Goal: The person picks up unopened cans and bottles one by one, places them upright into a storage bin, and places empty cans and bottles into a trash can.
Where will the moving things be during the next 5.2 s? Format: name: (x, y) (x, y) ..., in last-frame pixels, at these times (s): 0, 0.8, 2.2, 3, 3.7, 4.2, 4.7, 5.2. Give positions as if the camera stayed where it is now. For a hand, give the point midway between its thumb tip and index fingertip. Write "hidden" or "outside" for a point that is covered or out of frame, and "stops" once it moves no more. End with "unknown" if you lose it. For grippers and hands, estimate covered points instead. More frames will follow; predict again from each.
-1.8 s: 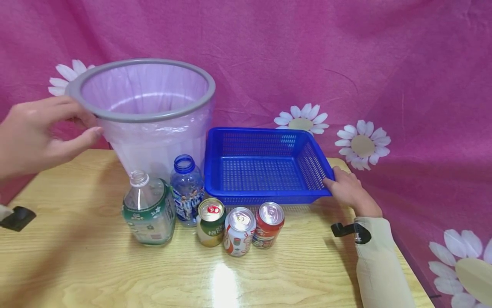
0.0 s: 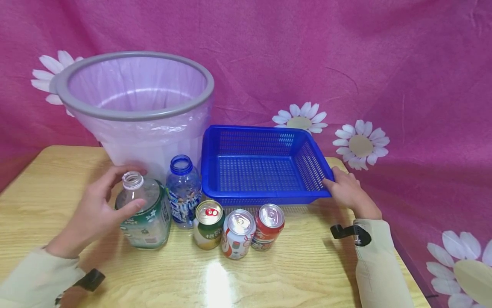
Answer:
clear plastic bottle with green label: (144, 213) (144, 213) (144, 213) (144, 214) (143, 217) (139, 218) (124, 215) (109, 211)
left hand: (150, 184) (160, 192) (158, 190) (159, 194) (160, 198) (158, 198) (146, 196) (136, 192)

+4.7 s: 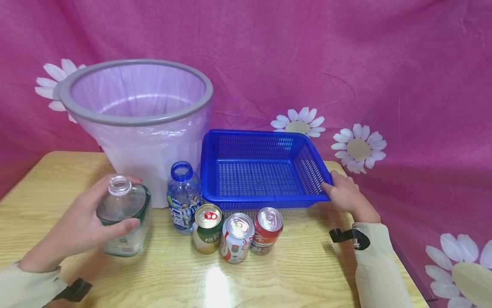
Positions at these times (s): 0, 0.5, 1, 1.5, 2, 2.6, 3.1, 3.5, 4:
clear plastic bottle with green label: (125, 218) (110, 215) (83, 203) (61, 189) (46, 169) (28, 136) (23, 112) (29, 101) (51, 88)
left hand: (146, 200) (137, 196) (114, 185) (94, 173) (85, 154) (70, 127) (64, 109) (68, 100) (92, 91)

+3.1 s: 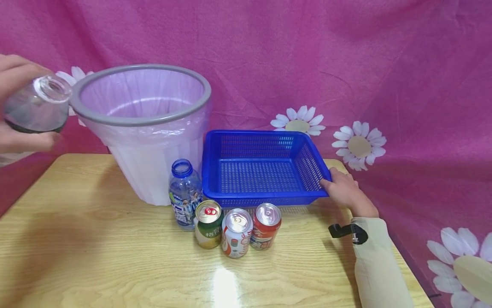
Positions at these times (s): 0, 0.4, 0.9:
clear plastic bottle with green label: (34, 115) (39, 104) (59, 91)
left hand: (71, 112) (76, 103) (97, 94)

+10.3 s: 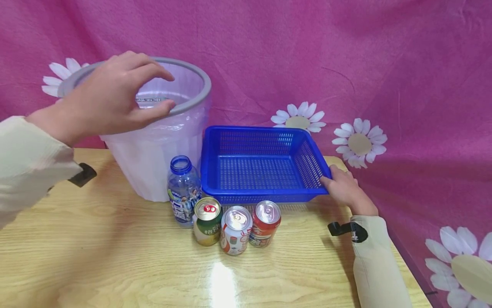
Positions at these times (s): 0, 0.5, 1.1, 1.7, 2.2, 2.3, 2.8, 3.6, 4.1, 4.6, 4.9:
left hand: (177, 97) (188, 111) (196, 127) (202, 146) (204, 159) (204, 160) (206, 164) (205, 165) stops

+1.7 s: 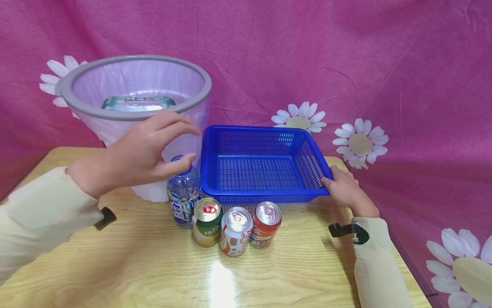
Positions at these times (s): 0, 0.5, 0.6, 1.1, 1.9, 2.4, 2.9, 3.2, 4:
left hand: (201, 145) (204, 159) (204, 160) (206, 164) (204, 165) (202, 162) (201, 162) (200, 164) (199, 171)

